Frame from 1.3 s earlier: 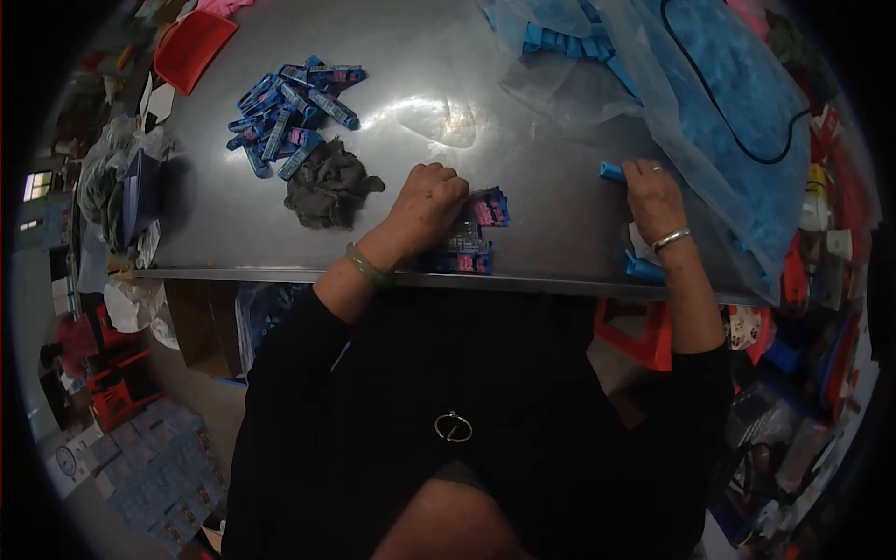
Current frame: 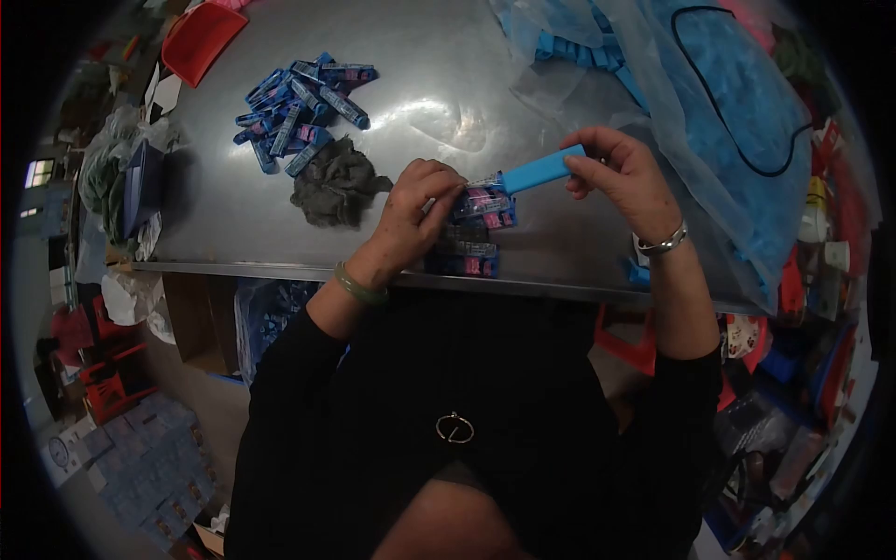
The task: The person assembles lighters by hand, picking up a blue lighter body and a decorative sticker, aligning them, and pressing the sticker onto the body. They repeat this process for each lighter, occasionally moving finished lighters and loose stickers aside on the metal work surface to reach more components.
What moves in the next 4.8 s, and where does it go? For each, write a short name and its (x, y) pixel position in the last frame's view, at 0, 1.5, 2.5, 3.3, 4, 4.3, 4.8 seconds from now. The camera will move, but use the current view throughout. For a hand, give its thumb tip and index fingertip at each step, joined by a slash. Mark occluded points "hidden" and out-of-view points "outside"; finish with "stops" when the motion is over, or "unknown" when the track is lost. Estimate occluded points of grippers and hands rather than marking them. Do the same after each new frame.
blue lighter body: (543, 169) (507, 188) (497, 189) hidden hidden hidden hidden
blue lighter body: hidden hidden hidden hidden (620, 182) (617, 179) (562, 150)
printed blue and pink sleeve: (477, 189) (496, 209) (496, 194) hidden hidden hidden hidden
printed blue and pink sleeve: hidden hidden hidden hidden (489, 205) (483, 202) (488, 179)
left hand: (454, 193)/(460, 187) (489, 202)/(506, 203) (490, 182)/(507, 192) (488, 208)/(483, 189) (472, 200)/(471, 200) (465, 193)/(468, 191) (468, 179)/(472, 175)
right hand: (571, 158)/(560, 145) (533, 181)/(522, 156) (501, 240)/(537, 154) (697, 200)/(702, 181) (627, 192)/(629, 171) (633, 194)/(638, 175) (603, 147)/(593, 132)

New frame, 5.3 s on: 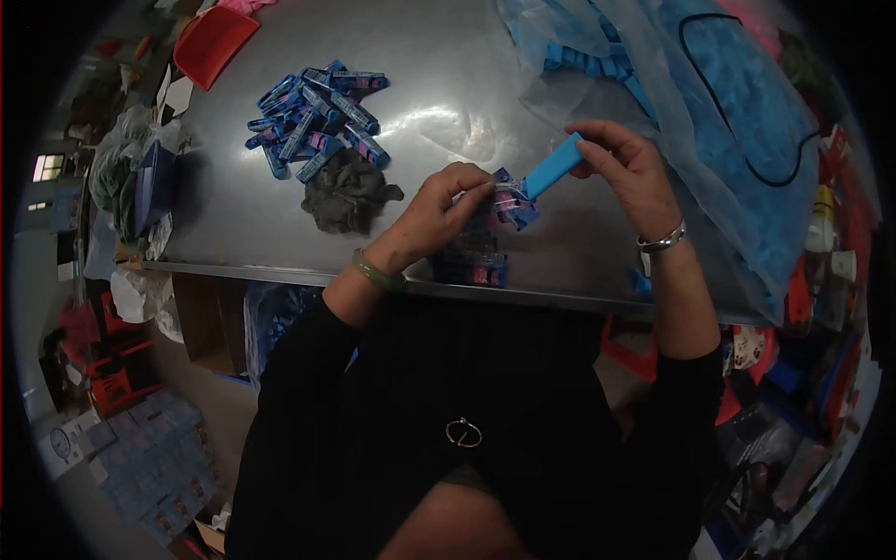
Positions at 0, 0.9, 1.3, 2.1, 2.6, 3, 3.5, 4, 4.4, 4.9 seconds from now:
blue lighter body: (554, 167) (556, 169) (521, 246) (520, 256) (528, 263) (533, 242) (562, 219) (571, 209) (526, 248) (485, 291)
printed blue and pink sleeve: (500, 195) (493, 212) (489, 228) (493, 232) (497, 230) (509, 198) (490, 206) (498, 233) (487, 267) (483, 297)
left hand: (490, 193)/(495, 188) (501, 191)/(506, 167) (514, 194)/(516, 163) (516, 209)/(519, 182) (519, 198)/(522, 183) (509, 204)/(504, 192) (479, 208)/(480, 204) (485, 272)/(484, 273) (492, 319)/(510, 299) (471, 351)/(503, 337)
right hand: (582, 145)/(567, 130) (583, 133)/(575, 125) (520, 201)/(514, 197) (519, 215)/(512, 218) (526, 219)/(512, 214) (543, 199)/(535, 200) (597, 193)/(582, 180) (620, 205)/(602, 182) (559, 285)/(560, 255) (476, 369)/(484, 326)

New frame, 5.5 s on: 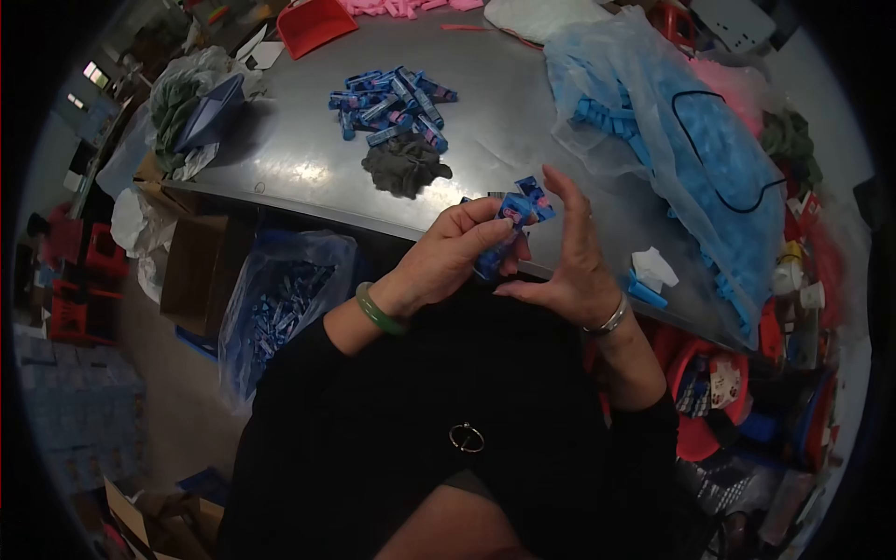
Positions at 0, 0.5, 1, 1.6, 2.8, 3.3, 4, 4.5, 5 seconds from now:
blue lighter body: (503, 235) (387, 158) (325, 123) stops
blue lighter body: hidden hidden hidden hidden hidden (673, 231) (589, 219) (587, 208) (595, 189)
printed blue and pink sleeve: (503, 235) (387, 158) (325, 123) stops
crumpled dark grey rag: (405, 164) (405, 164) (416, 160) (431, 185) (428, 169) stops
left hand: (505, 218)/(529, 218) (391, 138)/(388, 151) (415, 176)/(401, 153) (427, 191)/(427, 169) (460, 170)/(464, 143) (519, 189)/(515, 171) (531, 199)/(542, 189) (537, 193)/(530, 193) (535, 190)/(534, 190)
right hand: (507, 286)/(552, 174) (577, 250)/(597, 230) (583, 248)/(595, 233) (586, 252)/(593, 241) (720, 258)/(725, 240) (671, 238)/(674, 222) (595, 237)/(601, 217) (598, 217)/(601, 204) (619, 191)/(616, 180)

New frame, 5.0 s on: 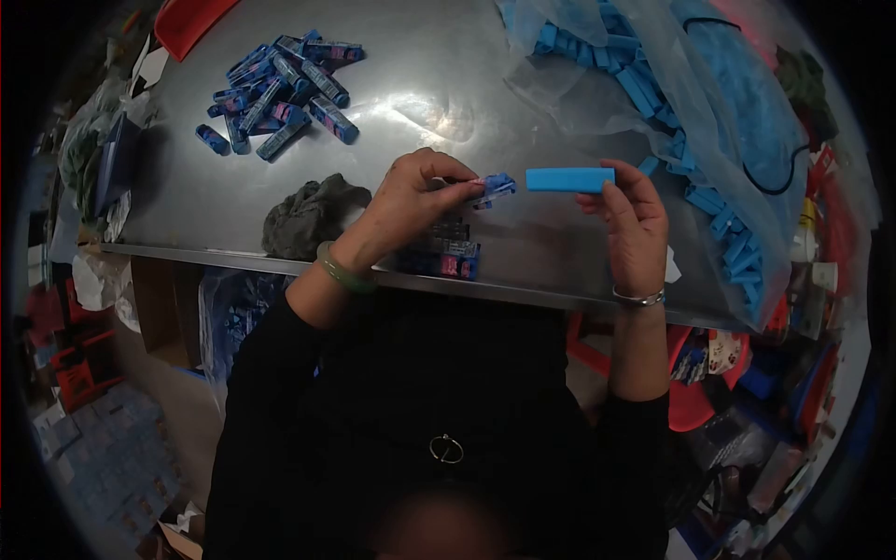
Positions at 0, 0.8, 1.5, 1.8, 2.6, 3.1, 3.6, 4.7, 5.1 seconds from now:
blue lighter body: (570, 179) (577, 176) (561, 186) (561, 186) (547, 195) (506, 216) (497, 222) (491, 242) (493, 241)
printed blue and pink sleeve: (483, 188) (479, 197) (488, 211) (488, 211) (496, 227) (496, 227) (497, 225) (491, 242) (494, 241)
left hand: (479, 190)/(478, 185) (471, 198)/(473, 194) (490, 214)/(493, 209) (491, 218)/(494, 214) (494, 198)/(504, 181) (499, 213)/(515, 219) (491, 202)/(521, 211) (483, 212)/(526, 232) (483, 220)/(525, 229)
right hand: (608, 185)/(604, 162) (630, 171)/(613, 158) (614, 167)/(597, 154) (601, 176)/(589, 154) (588, 178)/(578, 151) (531, 221)/(540, 178) (478, 270)/(520, 168) (475, 285)/(511, 201) (480, 281)/(521, 193)

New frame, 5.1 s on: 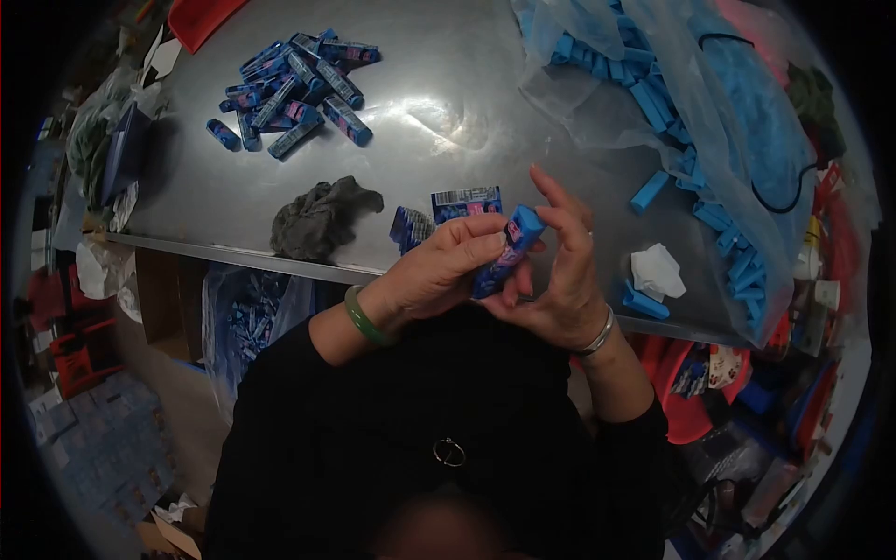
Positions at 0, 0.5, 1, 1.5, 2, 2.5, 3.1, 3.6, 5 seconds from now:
blue lighter body: (507, 252) (503, 246) (398, 108) hidden hidden hidden hidden hidden hidden
blue lighter body: (650, 190) (650, 190) (650, 190) (630, 198) (601, 196) (597, 189) (585, 197) (549, 214) hidden
printed blue and pink sleeve: (507, 252) (503, 246) (398, 108) hidden hidden hidden hidden hidden hidden
printed blue and pink sleeve: (466, 204) (466, 204) (466, 204) (466, 204) (475, 203) (500, 220) (505, 231) (519, 226) hidden
left hand: (497, 232)/(538, 241) (502, 223)/(529, 237) (404, 111)/(412, 107) (455, 199)/(449, 176) (465, 209)/(459, 194) (487, 225)/(488, 225) (490, 237)/(497, 238) (514, 237)/(526, 226) (358, 111)/(360, 87)
right hand: (491, 291)/(537, 207) (486, 288)/(531, 210) (611, 225)/(611, 181) (642, 205)/(631, 192) (604, 204)/(610, 174) (641, 184)/(626, 158) (629, 179)/(607, 159) (573, 203)/(579, 171) (705, 233)/(715, 211)

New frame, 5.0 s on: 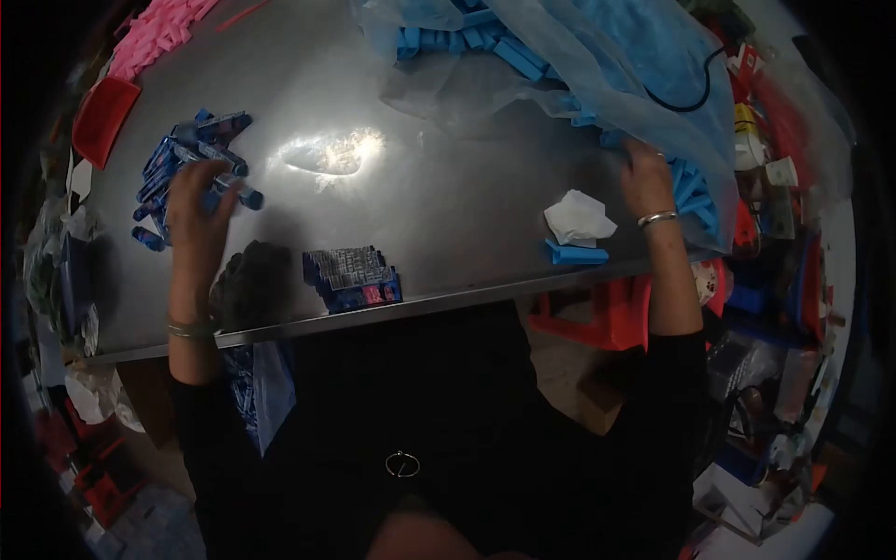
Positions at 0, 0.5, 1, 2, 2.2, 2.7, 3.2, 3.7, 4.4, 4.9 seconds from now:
blue lighter body: hidden hidden (582, 140) (383, 225) (381, 237) (374, 250) (373, 249) (371, 254) hidden hidden
printed blue and pink sleeve: hidden hidden (348, 266) (368, 254) (371, 251) (366, 263) (372, 252) (371, 254) hidden hidden
left hand: (233, 185)/(226, 164) (349, 285)/(342, 259) (350, 275)/(342, 271) (367, 270)/(374, 251) (369, 267)/(380, 247) (354, 270)/(382, 267) (370, 258)/(381, 242) (361, 257)/(382, 248) (295, 238)/(287, 216) (354, 277)/(346, 264)
right hand: (621, 161)/(623, 135) (628, 165)/(630, 138) (588, 159)/(596, 142) (405, 210)/(393, 184) (403, 227)/(390, 195) (408, 231)/(377, 192) (384, 263)/(384, 212) (379, 294)/(376, 209) (637, 150)/(637, 123) (602, 161)/(611, 144)

